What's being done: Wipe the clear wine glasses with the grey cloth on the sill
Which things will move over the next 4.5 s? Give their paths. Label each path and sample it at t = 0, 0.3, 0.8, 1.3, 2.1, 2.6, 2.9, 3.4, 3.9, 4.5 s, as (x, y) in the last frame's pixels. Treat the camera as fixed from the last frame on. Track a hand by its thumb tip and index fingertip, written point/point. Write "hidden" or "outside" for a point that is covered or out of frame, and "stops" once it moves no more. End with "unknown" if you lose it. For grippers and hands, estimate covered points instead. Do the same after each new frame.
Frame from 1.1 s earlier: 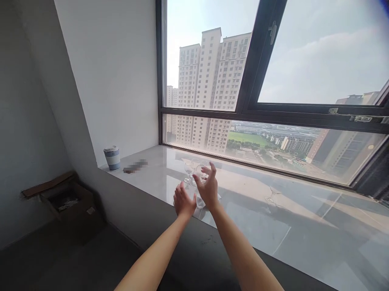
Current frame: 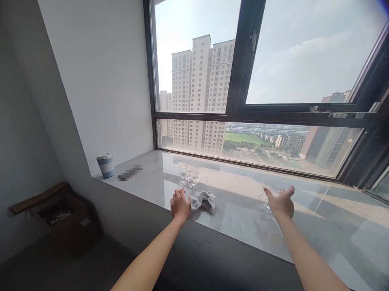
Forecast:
grey cloth: (203, 201) (203, 201) (204, 207) (217, 201) (217, 202) (216, 202) (217, 203) (217, 203) (217, 203) (215, 181)
clear wine glass: (193, 177) (193, 177) (193, 177) (193, 177) (195, 180) (196, 191) stops
left hand: (188, 196)/(185, 193) (188, 196)/(186, 193) (196, 201)/(191, 193) (198, 197)/(197, 193) (199, 198)/(199, 193) (200, 208)/(199, 205) (198, 208)/(197, 208) stops
right hand: (264, 187)/(291, 185) (242, 189)/(261, 178) (206, 203)/(207, 187) (224, 203)/(223, 188) (225, 203)/(225, 187) (222, 200)/(227, 188) (222, 200)/(229, 190) (222, 200)/(228, 190) (222, 200)/(227, 190) (220, 182)/(224, 170)

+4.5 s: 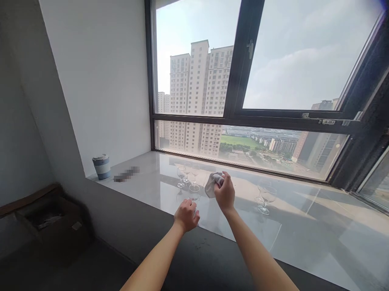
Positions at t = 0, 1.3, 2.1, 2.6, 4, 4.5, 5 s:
grey cloth: (213, 184) hidden hidden hidden hidden (191, 173) (196, 202)
clear wine glass: (194, 194) (193, 201) (194, 203) (193, 204) (194, 201) (193, 194) (191, 195)
left hand: (196, 211)/(195, 211) (196, 211)/(196, 211) (201, 213)/(200, 200) (202, 213)/(201, 202) (201, 213)/(199, 203) (201, 214)/(199, 203) (196, 208)/(195, 191)
right hand: (218, 184)/(222, 173) (182, 182)/(189, 170) (182, 184)/(187, 176) (184, 183)/(188, 176) (189, 181)/(191, 172) (200, 167)/(202, 161) (206, 192)/(205, 190)

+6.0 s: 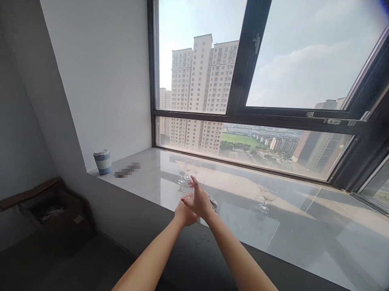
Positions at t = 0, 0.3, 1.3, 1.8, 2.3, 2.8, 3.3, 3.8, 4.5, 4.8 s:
grey cloth: (213, 203) (213, 203) (213, 203) (213, 203) (213, 203) (213, 203) (213, 203) (204, 203) (207, 201) (207, 201)
clear wine glass: (191, 196) (197, 194) (272, 207) (271, 208) (270, 206) (270, 206) (271, 209) stops
left hand: (202, 211)/(208, 197) (201, 210)/(203, 193) (201, 209)/(201, 195) (201, 209)/(201, 196) (201, 209)/(201, 196) (201, 209)/(201, 197) (202, 209)/(201, 198) stops
right hand: (184, 198)/(192, 176) (191, 192)/(199, 174) (267, 199)/(291, 196) (260, 206)/(288, 203) (260, 208)/(282, 202) (258, 206)/(287, 201) (245, 198)/(259, 189) (209, 206)/(205, 191) (214, 205)/(210, 192) (213, 204)/(210, 193)

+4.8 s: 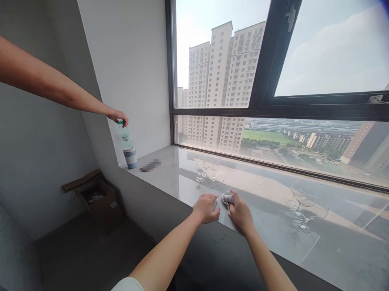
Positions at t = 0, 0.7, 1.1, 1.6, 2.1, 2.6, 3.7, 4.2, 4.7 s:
clear wine glass: (200, 171) (202, 168) (199, 169) (198, 172) (195, 182) (197, 183) stops
left hand: (220, 209)/(219, 198) (203, 176)/(201, 174) (201, 174)/(193, 170) (198, 179)/(197, 180) (196, 190)/(195, 189) (199, 192)/(197, 195) (198, 194)/(197, 198) (199, 193)/(199, 195) (198, 192)/(199, 195)
right hand: (234, 203)/(230, 192) (238, 202)/(236, 190) (238, 202)/(236, 189) (238, 202)/(237, 189) (235, 202)/(237, 190) (234, 196)/(241, 184) (191, 173)/(193, 161) (189, 175)/(195, 166) (194, 172)/(196, 165)

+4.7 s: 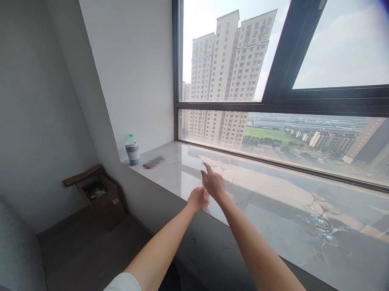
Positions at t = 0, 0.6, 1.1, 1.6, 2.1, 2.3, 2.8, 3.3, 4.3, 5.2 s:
grey cloth: hidden (204, 168) (204, 194) (206, 195) (228, 198) (228, 198) (228, 198) (228, 198) (228, 198) (244, 200)
clear wine glass: (206, 187) (205, 183) (188, 176) (187, 176) (199, 178) (197, 176) (249, 168) (296, 189) (299, 188) (295, 191)
left hand: (207, 192)/(208, 196) (207, 190)/(207, 194) (198, 179)/(197, 188) (198, 179)/(198, 188) unknown
right hand: (204, 171)/(205, 164) (212, 161)/(215, 154) (212, 178)/(216, 174) (212, 182)/(215, 176) (201, 184)/(207, 164) (201, 184)/(203, 164) (246, 169)/(259, 156) (290, 184)/(301, 170) (292, 178)/(294, 164) (242, 201)/(239, 188)

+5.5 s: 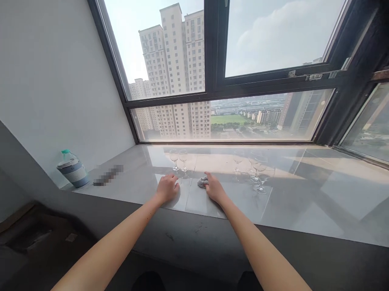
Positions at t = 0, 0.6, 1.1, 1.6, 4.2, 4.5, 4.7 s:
grey cloth: (203, 183) (204, 180) (206, 181) (205, 179) (177, 173) (181, 168) (198, 162)
clear wine glass: (184, 162) (182, 159) (188, 168) (185, 172) hidden (187, 184) (184, 178)
left hand: (178, 184)/(179, 180) (190, 170)/(188, 167) (194, 184)/(194, 179) (193, 191)/(194, 186) unknown
right hand: (208, 185)/(205, 173) (208, 184)/(204, 173) (207, 183)/(205, 173) (207, 182)/(208, 171) (178, 170)/(181, 158) (184, 163)/(190, 150) (205, 158)/(211, 150)

